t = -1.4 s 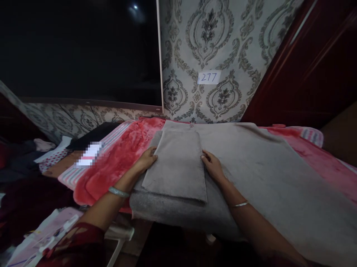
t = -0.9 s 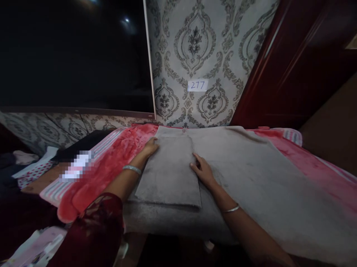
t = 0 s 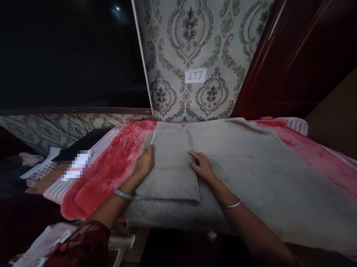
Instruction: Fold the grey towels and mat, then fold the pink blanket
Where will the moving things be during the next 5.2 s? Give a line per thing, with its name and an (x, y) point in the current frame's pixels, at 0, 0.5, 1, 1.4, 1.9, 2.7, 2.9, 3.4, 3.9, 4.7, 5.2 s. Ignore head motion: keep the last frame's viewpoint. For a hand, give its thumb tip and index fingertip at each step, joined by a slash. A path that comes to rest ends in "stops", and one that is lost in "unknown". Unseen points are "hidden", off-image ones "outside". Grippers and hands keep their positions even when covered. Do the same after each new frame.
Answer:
folded grey towel: (167, 163) (167, 163) (167, 163) (167, 163) (167, 163) (167, 163) (167, 163) (167, 163) (161, 171) (162, 151) (219, 146)
left hand: (151, 154)/(151, 145) (151, 156)/(149, 146) (151, 157)/(148, 149) (152, 157)/(149, 149) (152, 157)/(150, 149) (142, 181)/(134, 170) (141, 183)/(134, 173) (139, 190)/(127, 179) (138, 191)/(124, 179) (142, 186)/(110, 178) (154, 147)/(152, 143)
right hand: (190, 163)/(188, 152) (173, 148)/(178, 138) (174, 141)/(180, 135) (177, 144)/(184, 138) (171, 181)/(175, 164) (174, 168)/(173, 160) (176, 153)/(173, 148) (164, 137)/(161, 133) (162, 140)/(161, 138) (191, 109)/(191, 102) (270, 87)/(277, 86)

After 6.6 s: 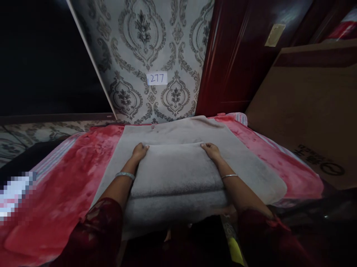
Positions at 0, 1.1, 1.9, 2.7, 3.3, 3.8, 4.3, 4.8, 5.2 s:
left hand: (149, 147)/(146, 147) (160, 154)/(156, 146) (156, 152)/(152, 145) (155, 152)/(151, 145) (155, 155)/(152, 147) (176, 163)/(171, 151) (178, 171)/(172, 158) (156, 155)/(146, 150) (148, 151)/(142, 149)
right hand: (201, 145)/(201, 147) (190, 153)/(188, 146) (190, 148)/(192, 142) (192, 147)/(192, 142) (192, 152)/(192, 146) (192, 161)/(192, 152) (188, 167)/(189, 156) (190, 150)/(190, 143) (199, 147)/(203, 141)

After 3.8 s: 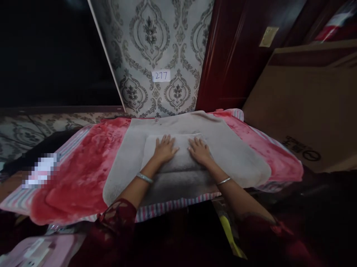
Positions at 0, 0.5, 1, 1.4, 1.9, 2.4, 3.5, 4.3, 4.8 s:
folded grey towel: (178, 153) (178, 153) (178, 153) (174, 154) (175, 154) (177, 104) (175, 158) stops
left hand: (176, 148)/(172, 139) (178, 155)/(173, 145) (159, 142)/(150, 138) (152, 139)/(146, 138) unknown
right hand: (190, 148)/(190, 140) (187, 153)/(187, 144) (189, 139)/(189, 134) (197, 137)/(201, 132) (196, 136)/(196, 134) (214, 104)/(215, 98) (189, 146)/(187, 138) (188, 147)/(186, 141) (182, 142)/(181, 136)

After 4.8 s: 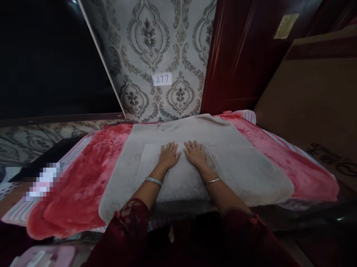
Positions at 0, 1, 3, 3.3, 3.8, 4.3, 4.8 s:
folded grey towel: (176, 170) (176, 170) (175, 162) stops
left hand: (180, 154)/(177, 146) (179, 174)/(176, 161) (148, 147)/(141, 142) (148, 152)/(145, 149) (191, 170)/(190, 157) (166, 170)/(161, 159) (170, 168)/(169, 158)
right hand: (185, 151)/(184, 144) (189, 166)/(187, 156) (206, 145)/(209, 139) (205, 151)/(206, 145) (196, 163)/(194, 153) (196, 164)/(194, 154) (214, 161)/(208, 152)

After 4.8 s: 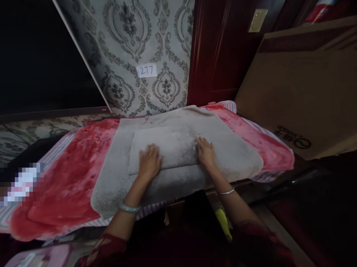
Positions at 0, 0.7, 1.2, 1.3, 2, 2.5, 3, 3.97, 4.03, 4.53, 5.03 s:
left hand: (160, 157)/(158, 148) (191, 153)/(191, 144) (201, 159)/(201, 149) (201, 160)/(201, 150) (195, 159)/(195, 149) (160, 163)/(154, 153) (162, 141)/(160, 133) (139, 141)/(135, 136) (138, 141)/(135, 136) (136, 138)/(130, 130) (138, 139)/(133, 135)
right hand: (199, 147)/(194, 140) (202, 152)/(198, 142) (201, 154)/(196, 144) (201, 153)/(196, 144) (195, 141)/(192, 133) (193, 144)/(190, 138) (179, 133)/(178, 127) (176, 136)/(176, 131) (177, 136)/(177, 130) (190, 131)/(191, 128) (185, 131)/(187, 133)

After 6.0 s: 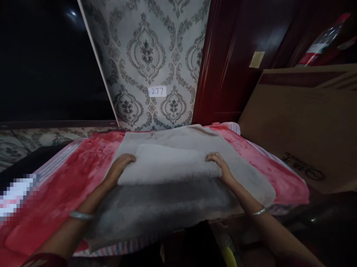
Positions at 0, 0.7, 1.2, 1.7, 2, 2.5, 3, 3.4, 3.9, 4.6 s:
folded grey towel: (170, 165) (170, 177) stops
left hand: (133, 164)/(136, 163) (175, 176)/(171, 163) (151, 163)/(146, 156) (174, 165)/(172, 156) (168, 163)/(163, 154) (148, 157)/(145, 152) (192, 186)/(188, 172) (154, 182)/(150, 170) (154, 172)/(153, 165) (152, 157)/(145, 153)
right hand: (207, 162)/(205, 162) (184, 167)/(185, 158) (185, 168)/(185, 159) (184, 158)/(184, 152) (183, 160)/(185, 153) (184, 159)/(185, 153) (194, 174)/(190, 165) (194, 175)/(190, 165) (190, 169)/(188, 158) (181, 158)/(181, 152)

